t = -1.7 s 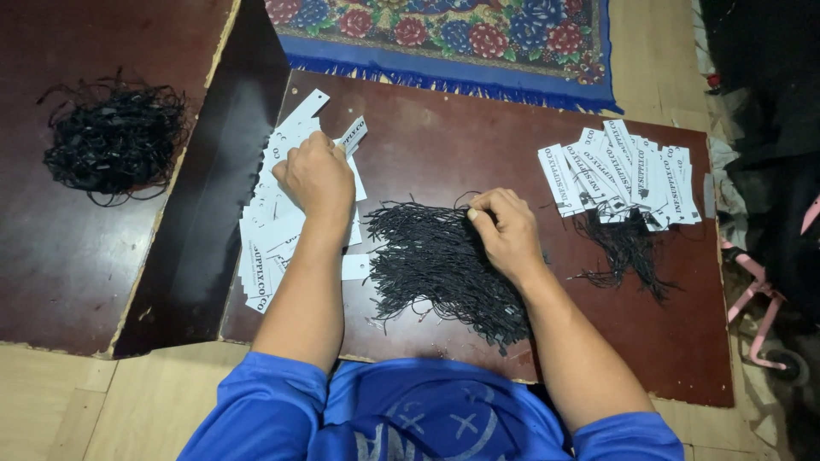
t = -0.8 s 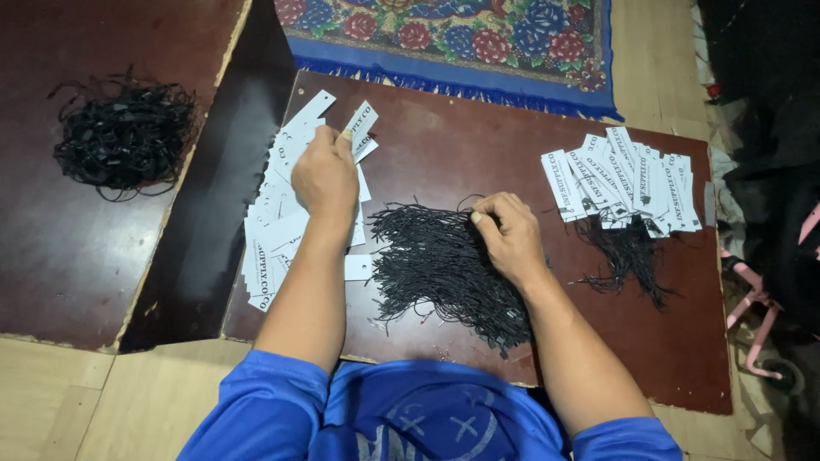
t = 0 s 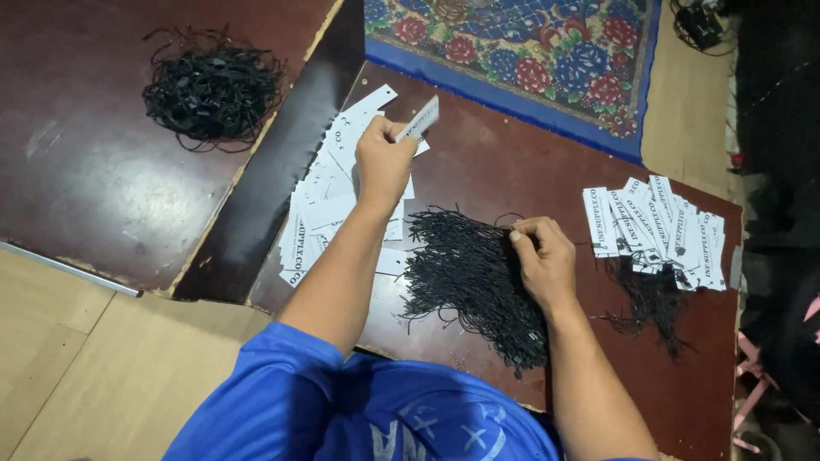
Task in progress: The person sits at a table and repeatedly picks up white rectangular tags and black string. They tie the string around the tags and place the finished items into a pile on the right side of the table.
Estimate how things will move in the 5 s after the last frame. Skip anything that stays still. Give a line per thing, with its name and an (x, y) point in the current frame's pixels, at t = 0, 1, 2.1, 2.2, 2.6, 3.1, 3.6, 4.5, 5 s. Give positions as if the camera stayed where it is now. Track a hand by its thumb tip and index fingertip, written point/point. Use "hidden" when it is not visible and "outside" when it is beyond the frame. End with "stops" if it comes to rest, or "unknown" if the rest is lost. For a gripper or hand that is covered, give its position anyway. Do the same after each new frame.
white printed paper tag: (415, 124) (448, 193) (499, 242) stops
left hand: (407, 148)/(401, 145) (462, 176)/(462, 168) (517, 237)/(519, 217) stops

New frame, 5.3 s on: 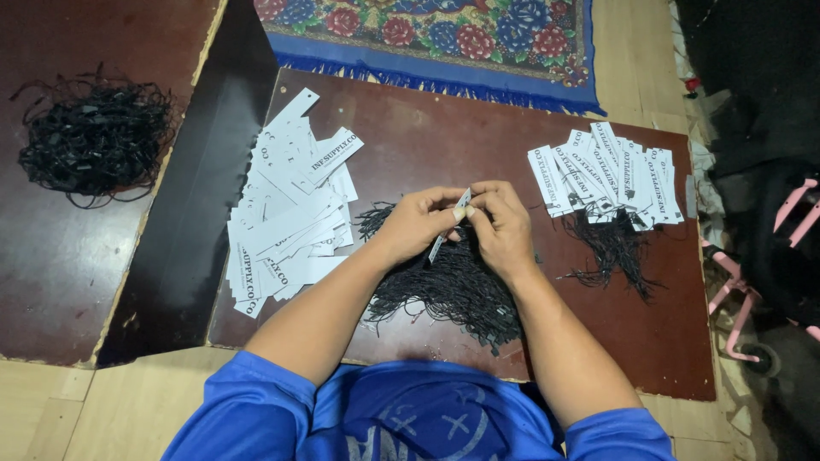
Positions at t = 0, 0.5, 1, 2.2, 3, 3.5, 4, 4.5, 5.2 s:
white printed paper tag: (450, 225) (449, 226) (447, 228) (440, 238) (441, 245) stops
left hand: (463, 212)/(469, 193) (461, 212)/(467, 195) (458, 214)/(467, 194) (455, 206)/(460, 206) (452, 211)/(455, 213) stops

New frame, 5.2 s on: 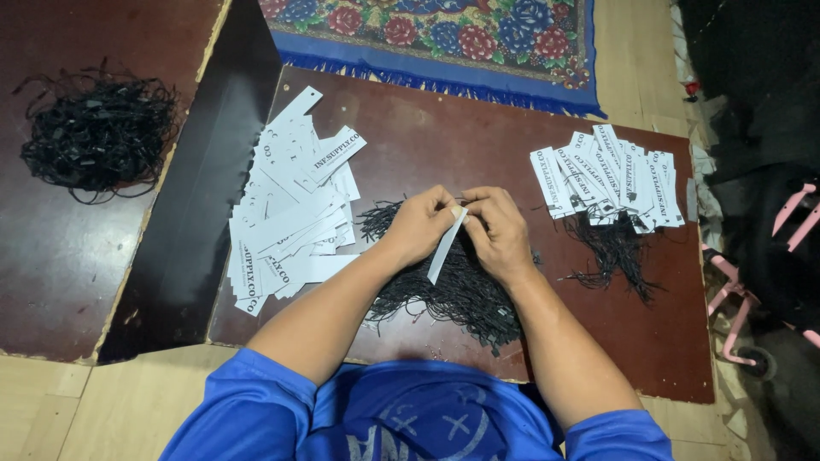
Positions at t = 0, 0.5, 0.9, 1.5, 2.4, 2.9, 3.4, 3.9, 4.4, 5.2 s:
black tag string: (463, 204) (463, 203) (463, 204) (460, 201) (460, 201) (460, 202) (460, 208) (460, 207) (458, 208) (445, 209)
left hand: (454, 212)/(455, 217) (454, 211)/(456, 216) (454, 211)/(456, 216) (457, 207)/(455, 216) (454, 209)/(454, 215) (454, 207)/(453, 216) (453, 206)/(454, 217) (455, 207)/(450, 213) (455, 205)/(449, 211) (432, 181)/(433, 184)

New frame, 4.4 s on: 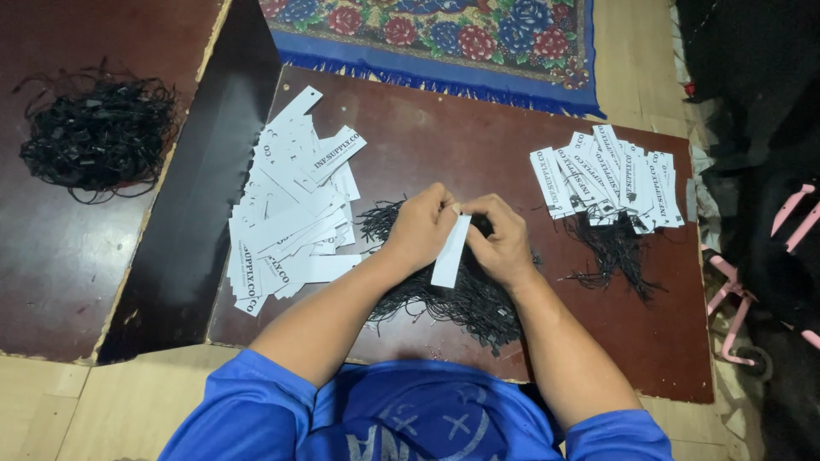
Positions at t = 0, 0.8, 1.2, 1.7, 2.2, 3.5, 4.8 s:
white printed paper tag: (451, 251) (450, 249) (451, 245) (451, 245) (452, 246) (518, 173) (623, 173)
black tag string: (457, 209) (445, 209) (445, 204) (443, 194) (444, 204) (492, 206) (607, 227)
left hand: (455, 205)/(449, 212) (432, 181)/(433, 184) (433, 197)/(441, 190) (423, 190)/(419, 191) (426, 177)/(421, 183) (454, 226)/(456, 227) (451, 218)/(456, 215)
right hand: (459, 219)/(462, 210) (458, 216)/(463, 218) (462, 214)/(467, 216) (462, 214)/(467, 215) (461, 214)/(467, 216) (506, 193)/(505, 197) (618, 197)/(620, 192)

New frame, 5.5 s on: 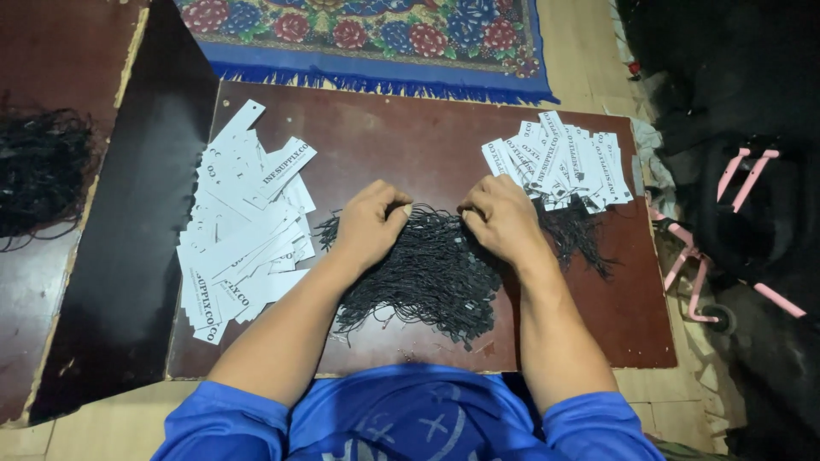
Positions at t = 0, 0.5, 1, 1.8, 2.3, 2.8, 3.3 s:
left hand: (407, 207)/(409, 203) (410, 212)/(412, 205) (417, 219)/(420, 208) (425, 223)/(425, 222) stops
right hand: (466, 213)/(466, 210) (471, 204)/(474, 204) (459, 208)/(460, 200) (443, 208)/(444, 209) (434, 214)/(436, 217) (453, 199)/(452, 200) (466, 191)/(463, 192)

